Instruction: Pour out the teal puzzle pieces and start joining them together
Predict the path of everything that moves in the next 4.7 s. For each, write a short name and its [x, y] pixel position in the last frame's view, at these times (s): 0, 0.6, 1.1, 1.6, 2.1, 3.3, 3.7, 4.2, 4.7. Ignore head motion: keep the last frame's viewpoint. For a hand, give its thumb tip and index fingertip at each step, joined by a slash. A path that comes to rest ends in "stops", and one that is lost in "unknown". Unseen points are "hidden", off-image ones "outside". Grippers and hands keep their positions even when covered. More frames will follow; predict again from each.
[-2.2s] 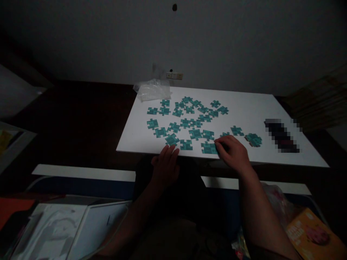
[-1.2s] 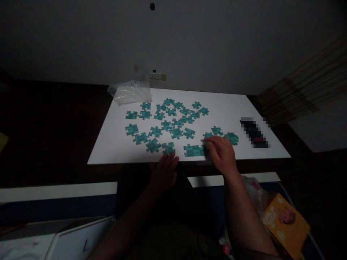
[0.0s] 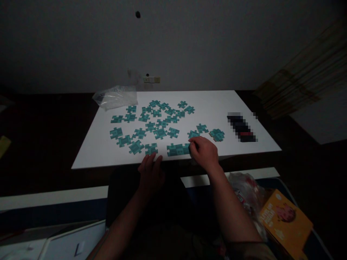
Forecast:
left hand: [158, 171]/[162, 157] [172, 172]/[178, 157] [173, 169]/[178, 157] stops

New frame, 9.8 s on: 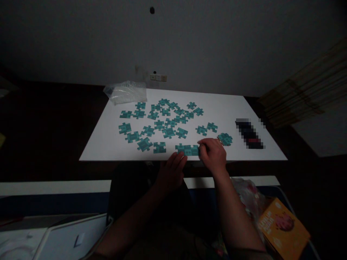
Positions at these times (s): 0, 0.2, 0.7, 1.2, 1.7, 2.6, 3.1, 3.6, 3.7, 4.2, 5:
left hand: [177, 170]/[186, 158] [178, 170]/[186, 158] [171, 171]/[178, 155] [145, 161]/[146, 150] [145, 160]/[146, 150] [145, 160]/[146, 150] [160, 168]/[160, 154] [167, 167]/[172, 154] [167, 166]/[172, 154] [168, 168]/[172, 154] [195, 169]/[198, 151]
right hand: [203, 145]/[198, 145] [202, 145]/[198, 145] [203, 145]/[198, 145] [202, 145]/[198, 145] [203, 145]/[198, 145] [203, 145]/[198, 145] [202, 145]/[197, 145] [203, 145]/[198, 145] [203, 145]/[198, 145] [202, 145]/[198, 145] [217, 139]/[219, 133]

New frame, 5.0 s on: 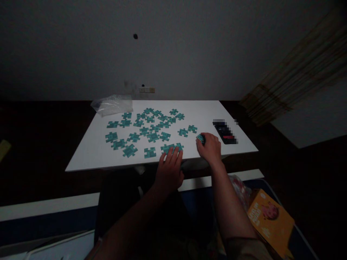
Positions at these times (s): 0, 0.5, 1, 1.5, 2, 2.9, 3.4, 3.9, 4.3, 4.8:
teal puzzle piece: hidden [208, 138] [200, 139] [210, 146] [201, 149] [187, 148] [196, 147] stops
teal puzzle piece: hidden hidden hidden hidden hidden hidden hidden [199, 137] [199, 136] [210, 133]
right hand: [198, 140]/[200, 135] [204, 137]/[209, 133] [199, 138]/[199, 136] [209, 149]/[213, 142] [202, 148]/[205, 143] [189, 148]/[190, 143] [199, 147]/[197, 144] [194, 138]/[199, 134] [199, 138]/[202, 133] [213, 135]/[213, 131]

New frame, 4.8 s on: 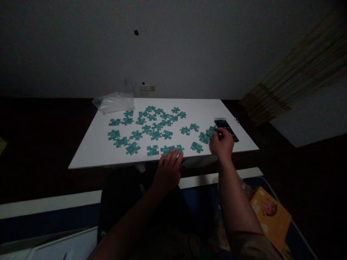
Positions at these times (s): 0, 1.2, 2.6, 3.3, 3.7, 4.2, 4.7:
teal puzzle piece: [204, 138] [204, 138] hidden [182, 148] [179, 150] [205, 139] [205, 139]

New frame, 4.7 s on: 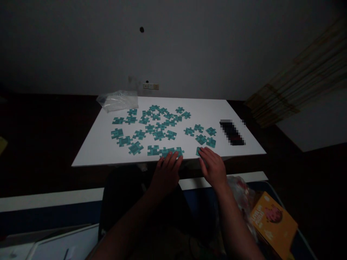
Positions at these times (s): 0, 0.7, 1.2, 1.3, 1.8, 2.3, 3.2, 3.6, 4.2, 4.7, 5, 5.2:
teal puzzle piece: [200, 152] [211, 142] [210, 141] [210, 141] hidden hidden hidden hidden hidden hidden hidden hidden
teal puzzle piece: [211, 131] [211, 131] [211, 131] [211, 131] [209, 130] [215, 138] hidden hidden hidden hidden hidden hidden
teal puzzle piece: [211, 142] [211, 142] [211, 142] [211, 142] [211, 142] [211, 142] [207, 131] [205, 139] hidden hidden hidden hidden
right hand: [199, 160]/[193, 154] [218, 145]/[213, 141] [223, 133]/[226, 126] [219, 131]/[222, 125] [209, 131]/[208, 124] [210, 137]/[208, 136] [212, 130]/[211, 128] [207, 137]/[204, 135] [205, 139]/[202, 137] [206, 139]/[203, 137] stops

